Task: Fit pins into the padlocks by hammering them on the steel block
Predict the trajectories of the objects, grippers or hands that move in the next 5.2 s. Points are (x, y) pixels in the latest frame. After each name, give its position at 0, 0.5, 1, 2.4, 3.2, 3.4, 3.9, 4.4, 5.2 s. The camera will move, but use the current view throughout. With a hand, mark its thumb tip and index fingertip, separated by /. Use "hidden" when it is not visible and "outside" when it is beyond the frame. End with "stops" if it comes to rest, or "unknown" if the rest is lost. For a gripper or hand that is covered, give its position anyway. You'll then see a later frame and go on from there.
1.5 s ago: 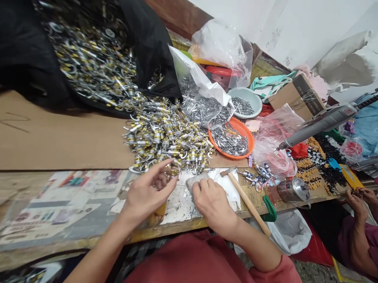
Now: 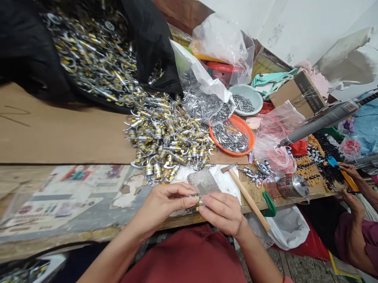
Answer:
handful of silver and brass padlocks: (197, 201) (199, 206) (198, 207) (196, 212) (192, 215) (189, 208) (197, 204) (196, 201) (193, 199)
left hand: (198, 200)/(198, 201) (199, 205)/(199, 208) (195, 204)/(199, 206) (197, 206)/(194, 211) (193, 211)/(193, 212) (194, 211)/(193, 191) (198, 203)/(196, 174) stops
right hand: (206, 215)/(199, 213) (210, 218)/(202, 215) (207, 219)/(199, 217) (202, 215)/(189, 220) (201, 220)/(189, 217) (197, 221)/(190, 212) (234, 195)/(224, 192) (219, 193)/(208, 195) (206, 205)/(193, 201)

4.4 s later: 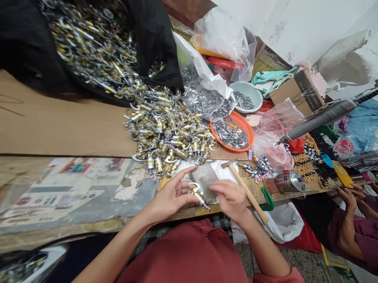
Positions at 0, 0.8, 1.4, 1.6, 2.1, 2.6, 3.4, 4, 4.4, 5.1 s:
wooden-handled hammer: (245, 188) (245, 188) (234, 199) (237, 206) (233, 207) (242, 191) stops
left hand: (199, 199)/(196, 169) (199, 198)/(198, 171) (199, 197)/(198, 171) (199, 197)/(198, 171) (200, 196)/(198, 171) (201, 195)/(200, 190) (197, 187)/(202, 186) (199, 188)/(203, 188) (198, 188)/(201, 178) (199, 188)/(203, 187)
right hand: (220, 187)/(210, 189) (207, 198)/(195, 195) (235, 204)/(230, 190) (238, 211)/(233, 196) (236, 211)/(226, 195) (238, 193)/(238, 181) (234, 139)/(233, 137) (240, 139)/(237, 135) (216, 169)/(216, 158) (207, 188)/(205, 178)

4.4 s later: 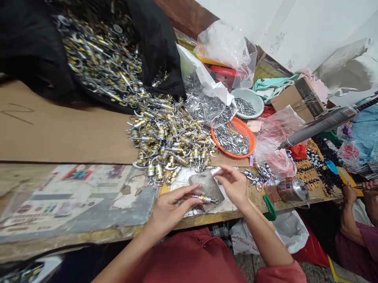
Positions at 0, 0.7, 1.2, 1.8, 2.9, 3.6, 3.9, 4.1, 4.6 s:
handful of silver and brass padlocks: (203, 200) (200, 199) (201, 203) (201, 210) (199, 209) stops
left hand: (197, 197)/(201, 186) (198, 197)/(202, 196) (196, 202)/(204, 204) (198, 207)/(200, 208) (198, 205)/(199, 181) stops
right hand: (216, 176)/(216, 165) (207, 197)/(204, 186) (208, 205)/(202, 202) (207, 220)/(202, 215) (240, 151)/(235, 152) (221, 172)/(215, 171) (207, 196)/(200, 199) (211, 201)/(198, 204) (204, 199)/(196, 204)

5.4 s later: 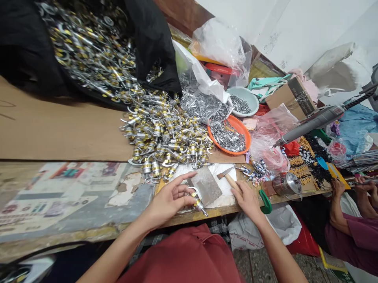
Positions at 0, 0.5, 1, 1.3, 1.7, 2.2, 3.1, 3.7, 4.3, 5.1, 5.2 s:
wooden-handled hammer: (239, 192) (239, 208) (241, 192) (239, 193) (243, 196) stops
handful of silver and brass padlocks: (198, 201) (199, 201) (198, 203) (203, 194) (205, 196) (205, 191) (201, 195) (203, 196) (202, 203) (195, 198) (192, 197)
left hand: (198, 199)/(196, 175) (198, 199)/(195, 173) (198, 199)/(197, 178) (199, 193)/(199, 192) (200, 193)/(206, 193) (201, 192)/(205, 182) (201, 195)/(207, 191) (199, 191)/(201, 197) (198, 196)/(198, 199) (194, 201)/(194, 189) (195, 202)/(192, 181)
right hand: (235, 189)/(235, 182) (232, 211)/(223, 194) (234, 190)/(233, 175) (233, 180)/(231, 175) (235, 145)/(231, 145) (216, 163)/(218, 154) (208, 198)/(211, 182) (211, 209)/(200, 206) (209, 211)/(195, 210) (200, 209)/(195, 203) (198, 208)/(193, 204)

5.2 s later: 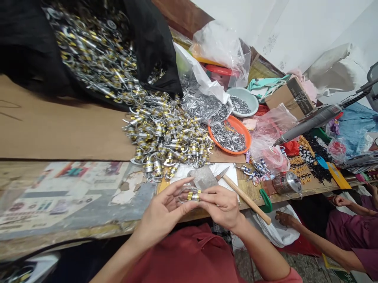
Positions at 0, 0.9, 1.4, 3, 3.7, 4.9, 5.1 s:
wooden-handled hammer: (242, 195) (242, 195) hidden (235, 196) (238, 186) (244, 192) (244, 192)
handful of silver and brass padlocks: (193, 195) (197, 196) (197, 197) (198, 196) hidden (49, 176) (49, 176)
left hand: (195, 200)/(193, 180) (199, 198)/(195, 170) (197, 197)/(194, 169) (199, 196)/(194, 169) (103, 166)/(123, 155) (198, 189)/(199, 178) (199, 190)/(202, 179)
right hand: (199, 206)/(193, 201) (233, 140)/(234, 139) (196, 193)/(192, 194) (232, 202)/(217, 188) (234, 182)/(233, 176) (236, 142)/(233, 142) (232, 143)/(229, 142)

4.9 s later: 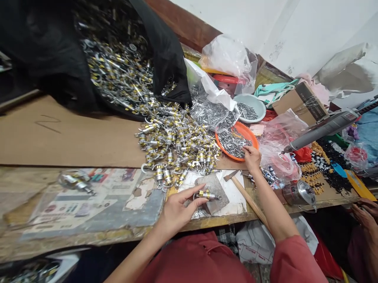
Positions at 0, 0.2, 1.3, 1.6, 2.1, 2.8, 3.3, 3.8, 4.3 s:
silver and brass padlock: (205, 194) (207, 196) (203, 196) (210, 201) (204, 202) (205, 208) (202, 203) (207, 210) (205, 211)
left hand: (204, 198)/(206, 186) (206, 198)/(208, 187) (202, 197)/(209, 190) (202, 196)/(206, 195) (200, 197)/(201, 199) (201, 203)/(202, 206) (203, 205)/(198, 185) (206, 205)/(202, 185) (206, 207)/(203, 185)
right hand: (243, 149)/(240, 148) (239, 149)/(235, 149) (206, 195)/(210, 188) (208, 205)/(210, 194) (212, 215)/(200, 213) (215, 220)/(202, 216) (207, 214)/(203, 209) (244, 151)/(240, 148) (241, 147)/(240, 149)

